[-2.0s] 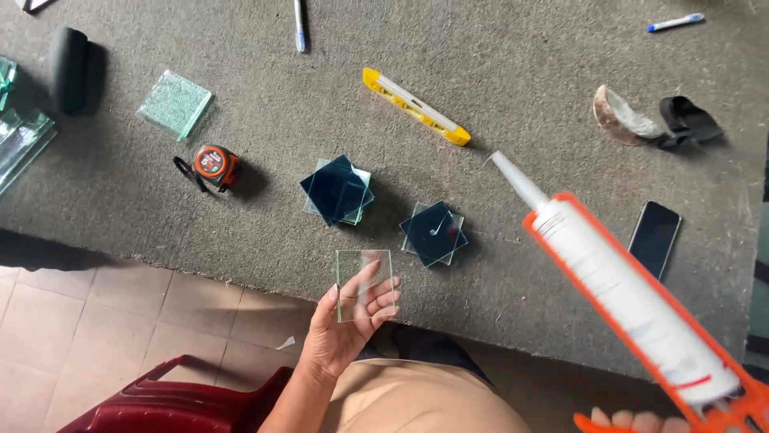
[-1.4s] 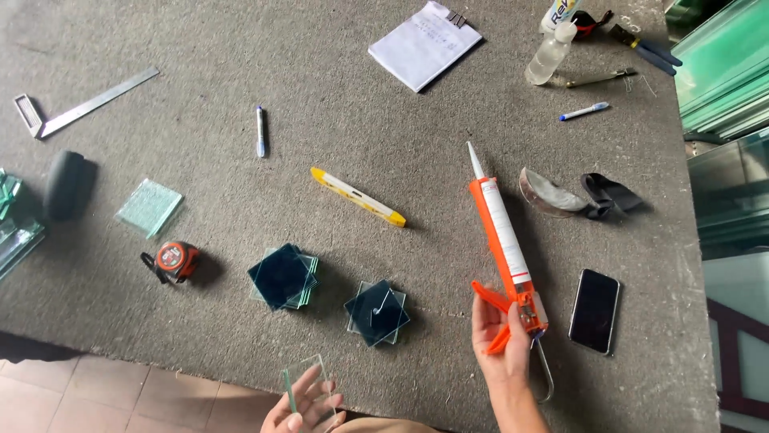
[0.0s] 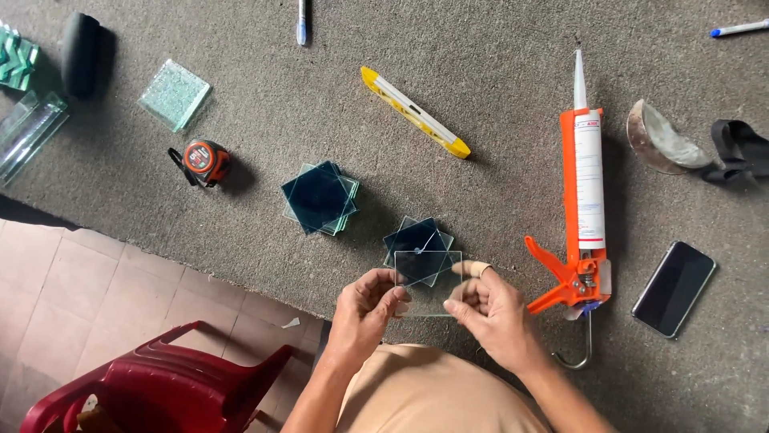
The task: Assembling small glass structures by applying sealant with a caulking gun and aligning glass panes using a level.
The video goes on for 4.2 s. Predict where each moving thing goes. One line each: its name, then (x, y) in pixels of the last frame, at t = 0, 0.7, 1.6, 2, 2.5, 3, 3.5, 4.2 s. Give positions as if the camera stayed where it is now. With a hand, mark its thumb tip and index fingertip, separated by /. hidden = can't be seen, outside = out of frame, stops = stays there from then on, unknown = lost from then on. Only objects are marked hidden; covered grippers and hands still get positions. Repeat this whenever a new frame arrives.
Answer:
clear square glass pane: (428, 284) (425, 260) (422, 250) stops
left hand: (402, 289)/(405, 286) (375, 260)/(378, 247) (395, 281)/(387, 258) (397, 280)/(387, 257) (398, 279)/(388, 257) (393, 264)/(387, 255) stops
right hand: (447, 307)/(455, 273) (443, 297)/(451, 241) (437, 289)/(448, 234) (436, 288)/(449, 234) (435, 288)/(447, 233) (434, 288)/(447, 233) (431, 291)/(451, 228) (434, 293)/(455, 230)

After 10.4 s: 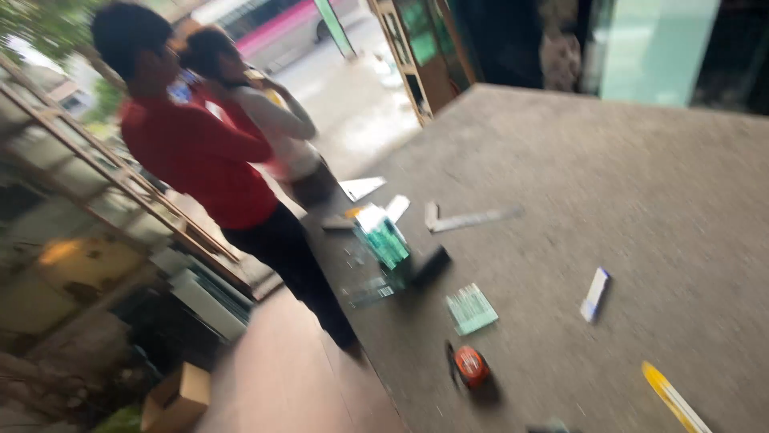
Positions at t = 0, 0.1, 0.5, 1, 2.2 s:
yellow spirit level: (687, 416) (687, 416) (711, 430) outside outside

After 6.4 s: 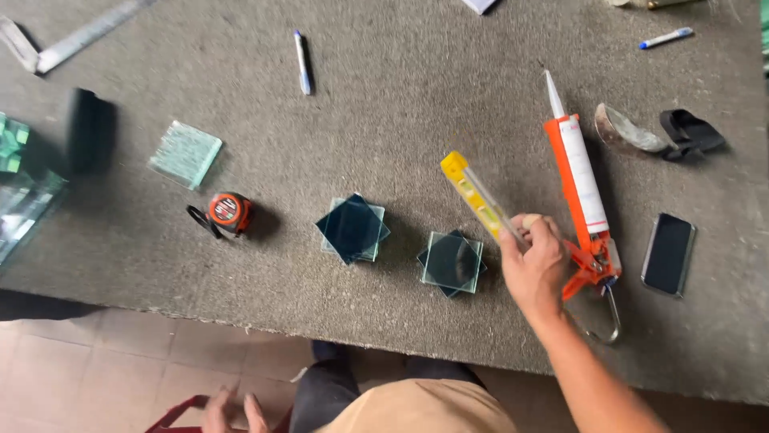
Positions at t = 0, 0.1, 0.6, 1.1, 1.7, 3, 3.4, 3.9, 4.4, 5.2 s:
yellow spirit level: (483, 204) (473, 233) (455, 261) (451, 265) (448, 271) (448, 271) (448, 271) (448, 271) (457, 273) (475, 187)
left hand: (247, 392)/(231, 386) (233, 350)/(216, 345) (222, 270)/(180, 257) (221, 273)/(183, 259) (218, 274)/(179, 261) (217, 269)/(179, 258) (221, 272)/(180, 259) (210, 319)/(170, 293) (389, 334)/(388, 316) (421, 263)/(408, 250)
right hand: (507, 232)/(514, 231) (494, 261)/(503, 262) (476, 290)/(484, 289) (473, 290)/(480, 290) (529, 377)/(527, 378) (510, 366)/(510, 365) (525, 366)/(521, 363) (484, 357)/(506, 344) (474, 313)/(483, 313) (496, 280)/(494, 269)

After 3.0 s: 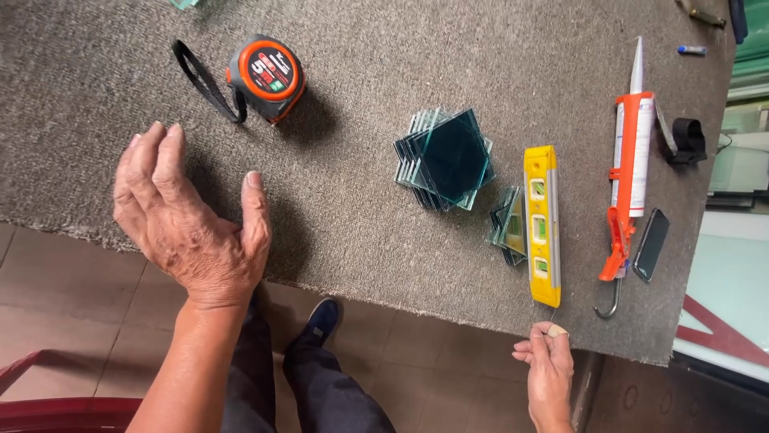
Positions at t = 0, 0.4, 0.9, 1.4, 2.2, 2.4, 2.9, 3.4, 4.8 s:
yellow spirit level: (543, 226) (543, 226) (543, 226) (547, 233) (564, 138) stops
left hand: (248, 169)/(177, 129) (250, 176)/(174, 132) (281, 260)/(213, 198) (471, 296)/(460, 273) (509, 214)/(486, 197) (505, 196)/(487, 188) (509, 189)/(485, 181) (499, 216)/(490, 230) (491, 211)/(480, 224)
right hand: (539, 331)/(532, 329) (550, 331)/(537, 328) (561, 326)/(577, 314) (542, 278)/(554, 280) (559, 245)/(551, 233) (538, 264)/(516, 255) (528, 272)/(512, 262) stops

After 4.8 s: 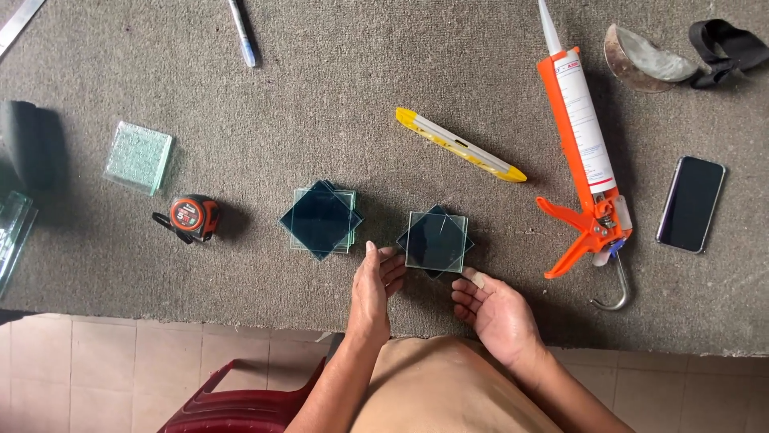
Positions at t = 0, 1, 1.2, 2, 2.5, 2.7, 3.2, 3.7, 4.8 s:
left hand: (367, 246)/(397, 247) (379, 247)/(397, 249) (400, 240)/(399, 246) (401, 233)/(400, 249) (406, 229)/(399, 261) (412, 224)/(395, 262) (410, 227)/(385, 260) (403, 249)/(398, 252) (408, 242)/(397, 237)
right hand: (480, 276)/(465, 270) (483, 275)/(465, 269) (484, 274)/(465, 267) (479, 275)/(462, 268) (479, 275)/(464, 268) (480, 275)/(464, 267) (479, 277)/(463, 268) (489, 274)/(486, 265) (430, 209)/(446, 188)

